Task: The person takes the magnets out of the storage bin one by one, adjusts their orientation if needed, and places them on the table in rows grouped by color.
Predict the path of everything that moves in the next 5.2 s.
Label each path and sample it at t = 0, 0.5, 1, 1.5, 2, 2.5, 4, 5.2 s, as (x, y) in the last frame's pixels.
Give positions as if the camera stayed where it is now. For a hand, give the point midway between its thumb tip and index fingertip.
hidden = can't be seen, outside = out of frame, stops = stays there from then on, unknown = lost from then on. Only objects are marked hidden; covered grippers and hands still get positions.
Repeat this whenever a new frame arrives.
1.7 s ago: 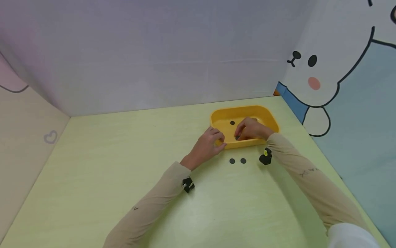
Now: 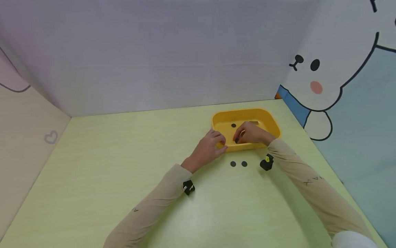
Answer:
black round magnet: (237, 141) (238, 137) (243, 132) (247, 133) (250, 137) (255, 142) (259, 156) (257, 160)
right hand: (235, 141) (236, 137) (242, 132) (247, 133) (249, 137) (255, 142) (259, 157) (256, 160)

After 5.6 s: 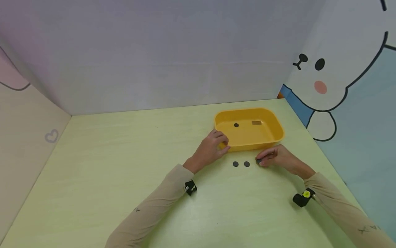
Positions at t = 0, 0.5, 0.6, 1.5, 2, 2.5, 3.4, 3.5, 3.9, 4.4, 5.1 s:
right hand: (258, 161) (257, 163) (257, 163) (256, 163) (255, 163) (256, 162) (263, 146) (263, 143) (264, 134) (260, 127) (255, 122)

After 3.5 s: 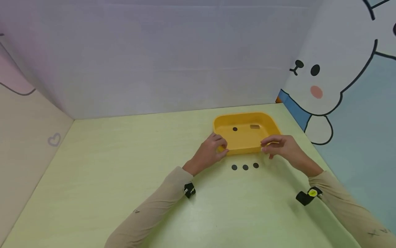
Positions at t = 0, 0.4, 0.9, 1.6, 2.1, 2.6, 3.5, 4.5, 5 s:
right hand: (262, 147) (262, 138) (259, 130) (253, 126) (249, 124) (244, 123) (239, 124) (233, 127) (232, 130)

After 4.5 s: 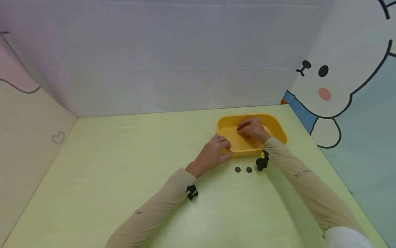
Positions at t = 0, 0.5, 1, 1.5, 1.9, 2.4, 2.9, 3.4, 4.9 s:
black round magnet: (239, 130) (239, 130) (238, 131) (237, 134) (237, 134) (237, 132) (241, 131) (246, 132) (266, 142)
right hand: (237, 129) (236, 131) (236, 132) (234, 133) (234, 135) (235, 133) (239, 131) (245, 131) (265, 143)

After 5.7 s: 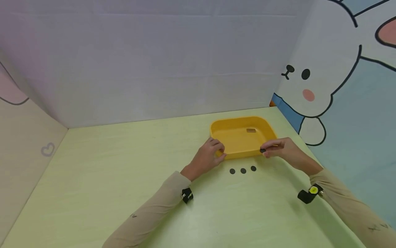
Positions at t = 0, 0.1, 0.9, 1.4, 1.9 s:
black round magnet: (262, 150) (263, 151) (264, 158) (264, 162) (262, 165)
right hand: (262, 151) (263, 151) (263, 158) (263, 163) (261, 165)

